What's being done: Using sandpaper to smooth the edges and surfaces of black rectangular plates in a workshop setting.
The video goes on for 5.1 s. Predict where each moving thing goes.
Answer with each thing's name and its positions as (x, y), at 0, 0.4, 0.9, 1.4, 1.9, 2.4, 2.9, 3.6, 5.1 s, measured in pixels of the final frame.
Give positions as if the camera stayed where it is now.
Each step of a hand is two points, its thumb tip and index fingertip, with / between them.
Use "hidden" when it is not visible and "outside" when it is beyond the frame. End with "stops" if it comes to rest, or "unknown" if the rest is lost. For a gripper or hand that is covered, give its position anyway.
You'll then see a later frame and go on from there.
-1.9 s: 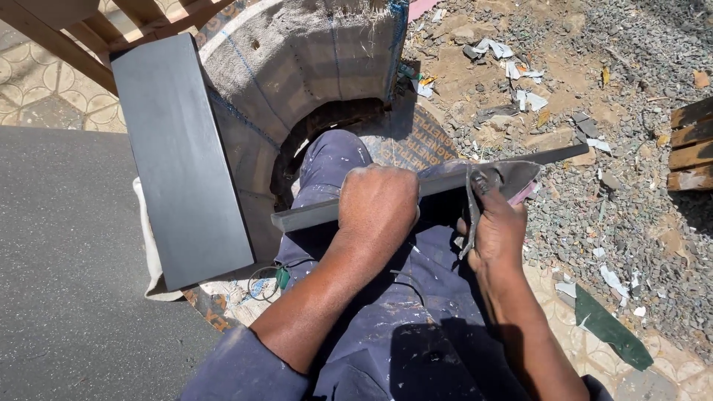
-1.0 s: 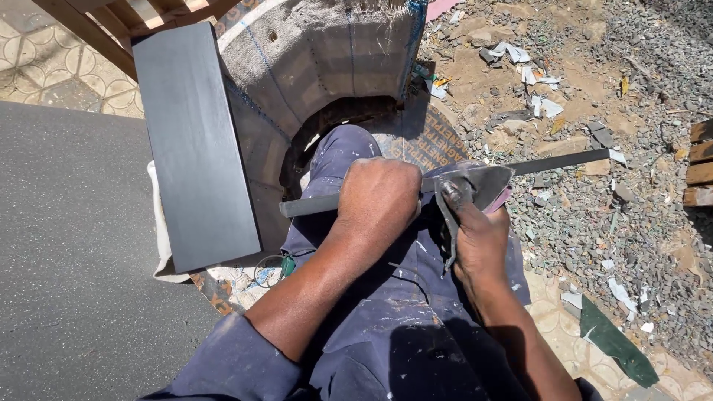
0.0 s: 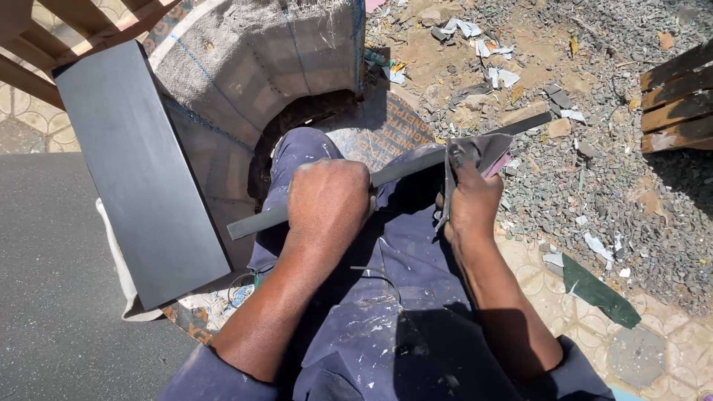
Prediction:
black rectangular plate: (390, 175) (389, 174) (405, 174) (375, 170) (399, 160) (376, 180) (339, 196) (353, 194) (385, 194)
folded grey sandpaper: (474, 162) (417, 180) (519, 153) (544, 148) (461, 162) (559, 159) (503, 156) (580, 175) (567, 158)
left hand: (343, 181)/(346, 190) (350, 178)/(352, 189) (356, 182)/(358, 191) (334, 185)/(306, 173) (380, 174)/(389, 157) (416, 175)/(406, 169) (410, 165)/(409, 172) (410, 175)/(407, 176) (426, 191)/(415, 187)
right hand: (454, 152)/(485, 168) (388, 175)/(403, 176) (493, 145)/(513, 156) (543, 151)/(548, 153) (470, 181)/(458, 161) (557, 182)/(557, 158) (504, 188)/(476, 151) (600, 177)/(593, 164) (553, 139)/(559, 154)

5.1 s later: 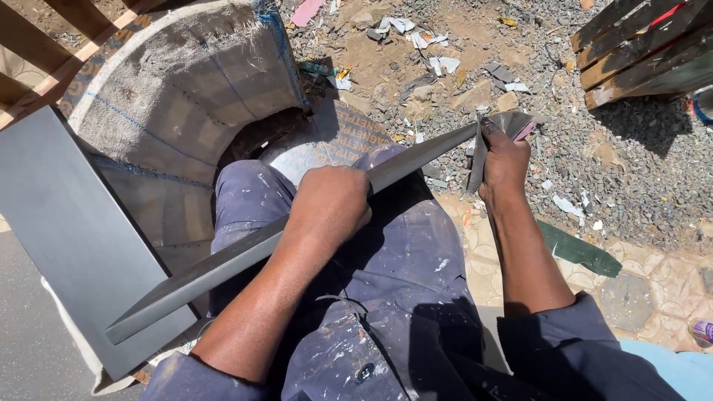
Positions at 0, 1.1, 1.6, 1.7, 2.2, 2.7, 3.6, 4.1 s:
black rectangular plate: (317, 212) (304, 216) stops
folded grey sandpaper: (500, 136) (452, 169) (464, 156) (424, 183) (452, 171) (478, 154) (442, 174) (472, 150)
right hand: (481, 121)/(493, 133) (429, 162)/(445, 166) (448, 143)/(467, 158) (395, 165)/(416, 173) (428, 152)/(439, 173) (466, 137)/(479, 150) (423, 150)/(433, 172) (455, 131)/(464, 147)

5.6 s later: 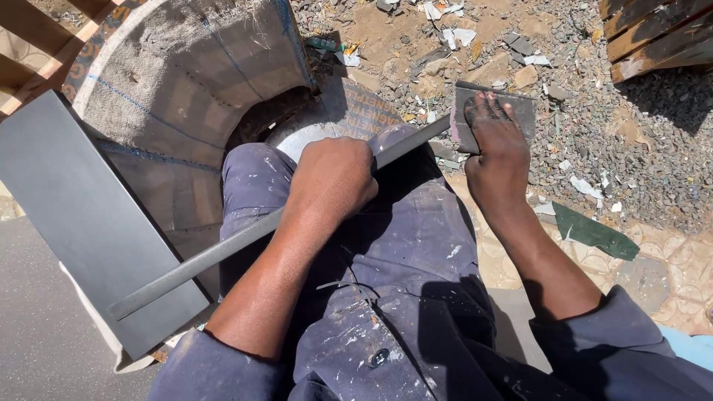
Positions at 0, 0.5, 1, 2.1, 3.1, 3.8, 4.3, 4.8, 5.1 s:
black rectangular plate: (301, 206) (308, 196) (304, 199) (310, 184) (306, 182) (306, 179) (306, 177) (316, 189) (325, 199)
folded grey sandpaper: (492, 118) (438, 152) (513, 151) (453, 112) (305, 195) (409, 127) (375, 143) (431, 134) (436, 156)
left hand: (364, 181)/(351, 175) (370, 101)/(359, 160) (370, 98)/(354, 165) (299, 192)/(313, 157) (249, 210)/(221, 208) (264, 209)/(237, 208) (270, 207)/(248, 201) (284, 204)/(259, 196) (282, 243)/(273, 227)
right hand: (485, 147)/(467, 100) (434, 177)/(406, 143) (517, 174)/(512, 130) (450, 160)/(420, 94) (327, 232)/(263, 191) (417, 161)/(386, 114) (386, 184)/(340, 134) (421, 166)/(396, 120) (427, 186)/(400, 145)

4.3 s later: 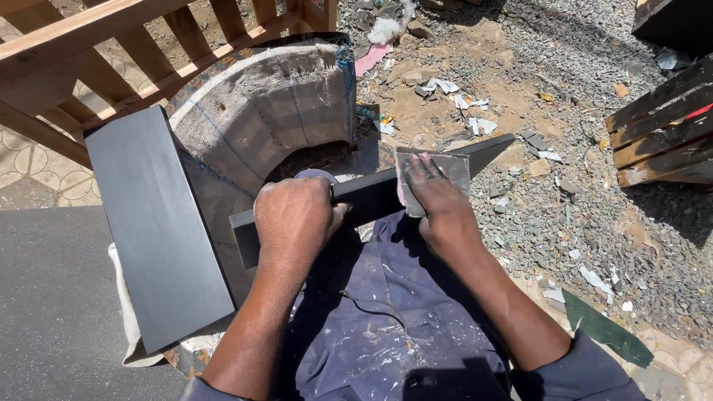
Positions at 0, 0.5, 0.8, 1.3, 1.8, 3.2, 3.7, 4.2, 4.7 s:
black rectangular plate: (373, 195) (385, 204) (386, 216) (380, 215) (379, 217) (383, 227) (386, 229) (390, 228) (392, 228)
folded grey sandpaper: (431, 178) (475, 180) (478, 198) (472, 212) (447, 219) (399, 228) (393, 237) (482, 170) (450, 186)
left hand: (338, 215)/(320, 207) (357, 211)/(333, 203) (341, 249)/(336, 233) (343, 256)/(357, 228) (363, 208)/(336, 183) (369, 162)/(353, 202) (372, 162)/(355, 201) (370, 162)/(362, 204) (354, 148)/(367, 167)
right hand: (434, 215)/(404, 166) (462, 206)/(447, 164) (465, 225)/(449, 185) (464, 237)/(447, 201) (440, 248)/(425, 226) (371, 249)/(374, 213) (360, 255)/(355, 228) (466, 164)/(463, 152) (423, 179)/(424, 171)

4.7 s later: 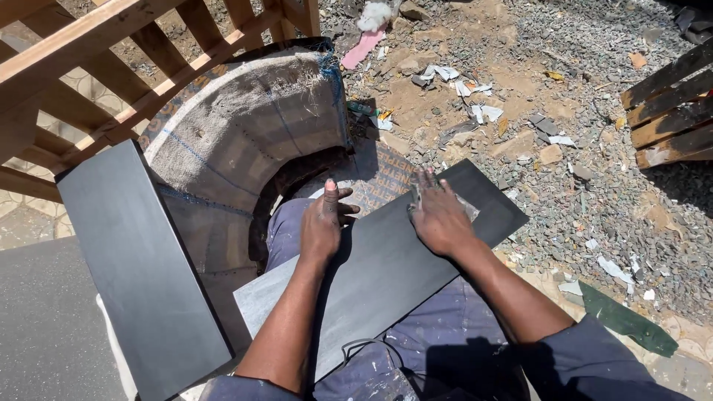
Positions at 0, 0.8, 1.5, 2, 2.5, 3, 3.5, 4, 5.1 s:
folded grey sandpaper: (442, 206) (388, 264) (419, 223) (402, 246) (464, 203) (384, 272) (382, 245) (474, 184) (394, 245)
left hand: (330, 182)/(351, 194) (326, 179)/(341, 194) (340, 168)/(354, 177) (366, 193)/(365, 212) (352, 220)/(340, 226) (356, 191)/(343, 235) (303, 177)/(337, 175) (292, 186)/(327, 178) (242, 270)/(253, 292)
right hand: (412, 202)/(413, 189) (357, 278)/(354, 254) (385, 234)/(388, 206) (365, 255)/(367, 231) (436, 204)/(440, 181) (351, 292)/(349, 263) (356, 259)/(351, 229) (459, 171)/(465, 166) (370, 258)/(368, 221)

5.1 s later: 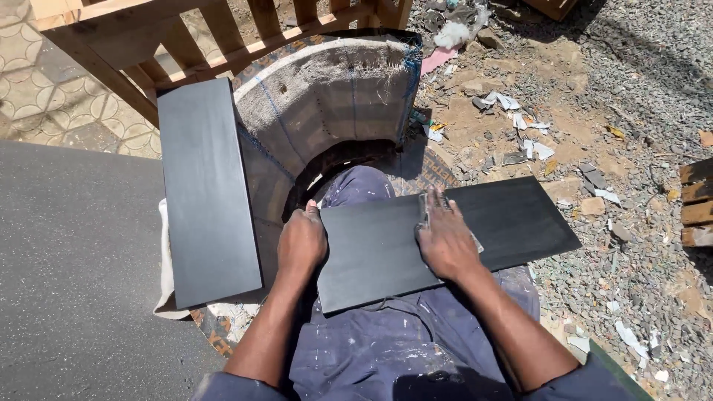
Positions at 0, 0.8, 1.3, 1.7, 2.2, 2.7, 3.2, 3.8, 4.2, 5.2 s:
black rectangular plate: (440, 239) (430, 234) (436, 126) (421, 76) (389, 212) (393, 223) (397, 226) (401, 225) (406, 227) (396, 225)
folded grey sandpaper: (448, 223) (437, 173) (522, 105) (530, 179) (622, 217) (517, 204) (452, 207) (485, 192) (422, 218) (507, 221)
left hand: (310, 204)/(310, 229) (337, 263)/(319, 281) (387, 119)/(383, 134) outside/(433, 2) (462, 172)/(439, 175) (396, 169)/(382, 169) (398, 168)/(383, 177) (393, 151)/(383, 180) (399, 146)/(384, 178) (406, 172)/(394, 170)
right hand: (423, 228)/(428, 196) (460, 172)/(465, 179) (556, 117)/(539, 134) (566, 188)/(551, 178) (618, 235)/(617, 237) (507, 214)/(504, 195) (433, 222)/(438, 202) (478, 209)/(480, 183) (396, 230)/(394, 198) (536, 217)/(535, 210)

